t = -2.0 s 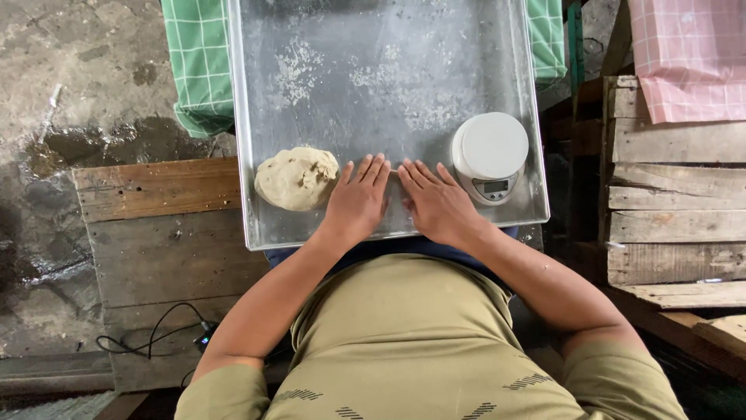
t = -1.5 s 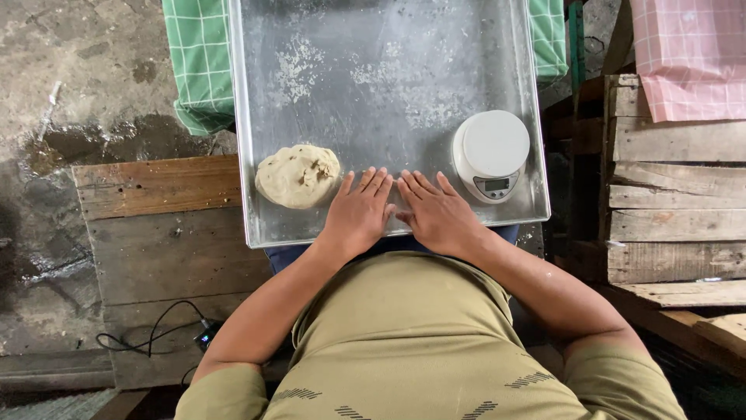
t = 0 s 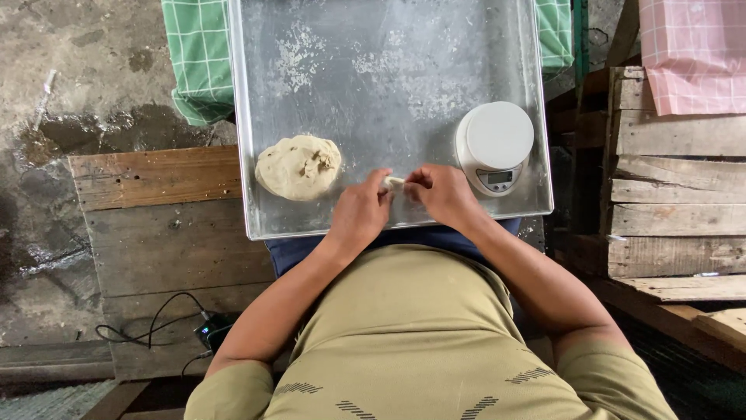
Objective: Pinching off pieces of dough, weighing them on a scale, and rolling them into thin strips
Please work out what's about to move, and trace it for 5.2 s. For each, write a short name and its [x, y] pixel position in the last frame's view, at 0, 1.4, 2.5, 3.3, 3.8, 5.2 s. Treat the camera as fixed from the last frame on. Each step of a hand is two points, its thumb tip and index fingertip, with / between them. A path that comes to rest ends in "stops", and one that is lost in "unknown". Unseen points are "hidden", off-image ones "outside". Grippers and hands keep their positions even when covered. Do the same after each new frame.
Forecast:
twisted dough strip: [394, 182] [400, 190] [396, 197] [395, 203] [394, 202] outside
left hand: [390, 196]/[388, 175] [397, 190]/[388, 188] [384, 203]/[383, 202] [382, 208]/[378, 207] [383, 198]/[380, 206] outside
right hand: [405, 188]/[407, 186] [415, 198]/[413, 195] [410, 196]/[406, 188] [407, 200]/[406, 193] [406, 201]/[406, 194] [409, 3]/outside

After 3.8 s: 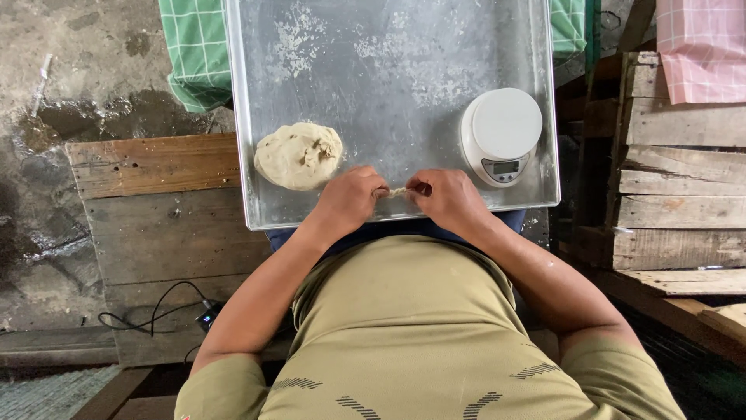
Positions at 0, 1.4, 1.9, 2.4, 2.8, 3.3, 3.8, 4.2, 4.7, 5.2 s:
twisted dough strip: [397, 191] outside outside outside outside outside stops
left hand: [386, 188]/[383, 196] outside outside outside outside outside [347, 139]/[335, 114] [347, 173]/[338, 140] [340, 164]/[334, 141] [316, 152]/[286, 123]
right hand: [409, 191]/[409, 184] outside outside outside outside outside [423, 138]/[421, 129] [394, 217]/[390, 201] [380, 233]/[380, 217] [379, 228]/[380, 208]

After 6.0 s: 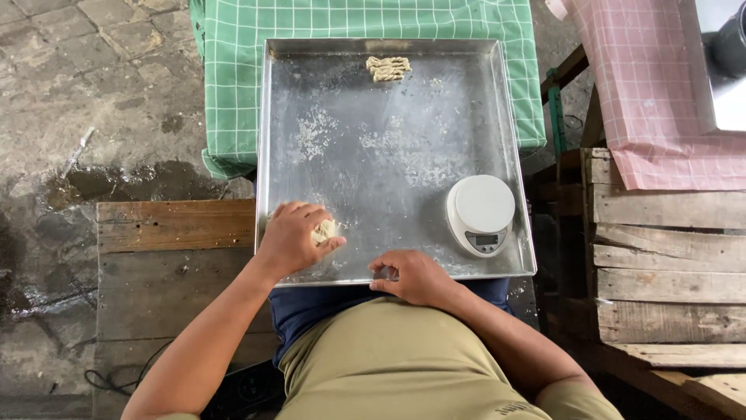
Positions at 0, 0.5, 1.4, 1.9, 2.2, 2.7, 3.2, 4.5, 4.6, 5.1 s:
large dough lump: [309, 231] [312, 221] [308, 234] [306, 244] [306, 234] [303, 211] [306, 211] [320, 226] [320, 225] [289, 216]
left hand: [342, 240]/[329, 222] [334, 207]/[324, 204] [350, 223]/[327, 223] [331, 260]/[327, 231] [332, 239]/[323, 221] [335, 209]/[299, 193] [301, 187]/[304, 172] [351, 219]/[343, 202] [350, 220]/[344, 204] [304, 188]/[279, 182]

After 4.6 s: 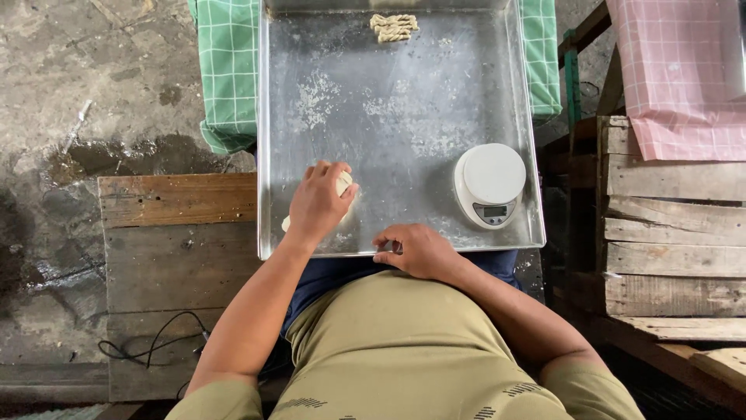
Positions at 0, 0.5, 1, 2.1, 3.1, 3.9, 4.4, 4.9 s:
large dough lump: [323, 197] [290, 187] [306, 198] stops
small dough piece: hidden hidden hidden [325, 175] [395, 200] [359, 184] [380, 199] [393, 207]
left hand: [354, 191]/[347, 174] [304, 157]/[278, 151] [331, 179]/[322, 165] [323, 194]/[313, 163] [381, 211]/[369, 177] [362, 188]/[353, 183] [386, 203]/[381, 199] [396, 222]/[395, 194]
right hand: [378, 257]/[377, 247] [377, 257]/[379, 246] [376, 259]/[377, 249] [323, 183]/[319, 165] [400, 193]/[398, 194] [361, 231]/[368, 230] [404, 197]/[394, 194] [396, 208]/[396, 199]

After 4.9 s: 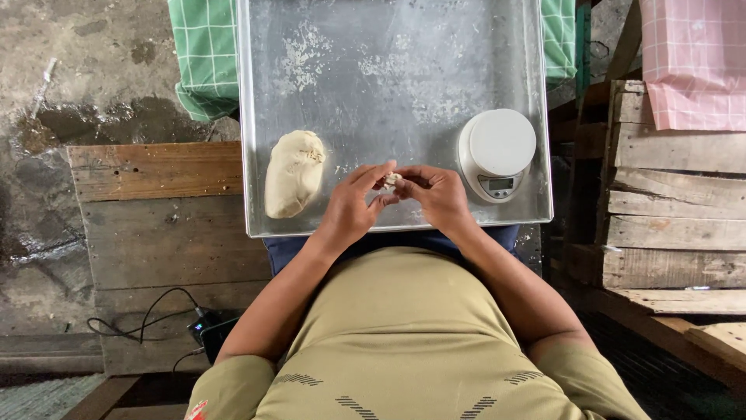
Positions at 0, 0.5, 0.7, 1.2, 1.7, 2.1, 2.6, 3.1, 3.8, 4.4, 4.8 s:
small dough piece: [392, 180] [395, 180] [411, 178] [450, 172] [507, 141] stops
tiny dough scrap: hidden hidden [375, 172] [387, 177] [393, 182] [394, 184] [394, 189] [395, 196] [397, 192] stops
left hand: [394, 196]/[394, 166] [390, 182]/[392, 177] [377, 173]/[376, 169] [390, 178]/[387, 175] [399, 184]/[394, 178] [398, 188]/[397, 178] [398, 200]/[399, 181] [400, 203]/[403, 186] [397, 198]/[402, 183] [399, 192]/[401, 186] [400, 192]/[402, 188]
right hand: [394, 180]/[394, 171] [398, 180]/[397, 176] [410, 177]/[409, 173] [445, 176]/[455, 168] [508, 140]/[514, 140] [442, 170]/[449, 162] [396, 191]/[396, 182] [404, 188]/[404, 185] [401, 192]/[403, 188] [518, 141]/[513, 137] [504, 146]/[504, 139]

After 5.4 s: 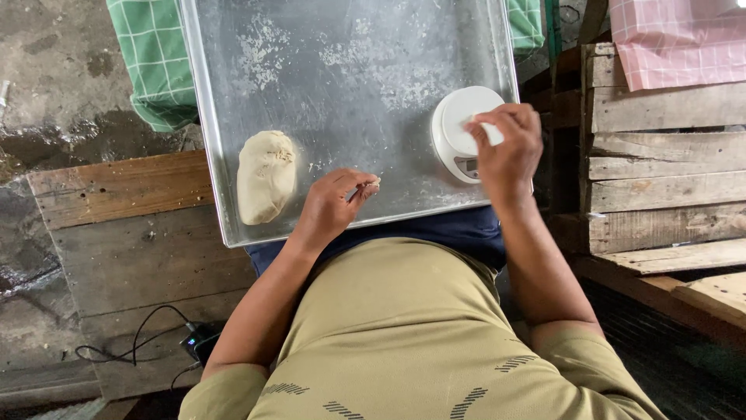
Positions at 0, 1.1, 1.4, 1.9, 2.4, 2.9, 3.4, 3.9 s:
right hand: [467, 118]/[477, 125] [377, 207]/[389, 212] [377, 206]/[388, 210] [378, 189]/[378, 184] [383, 190]/[387, 188] [485, 117]/[488, 116] [490, 118]/[486, 118] [401, 191]/[400, 187]

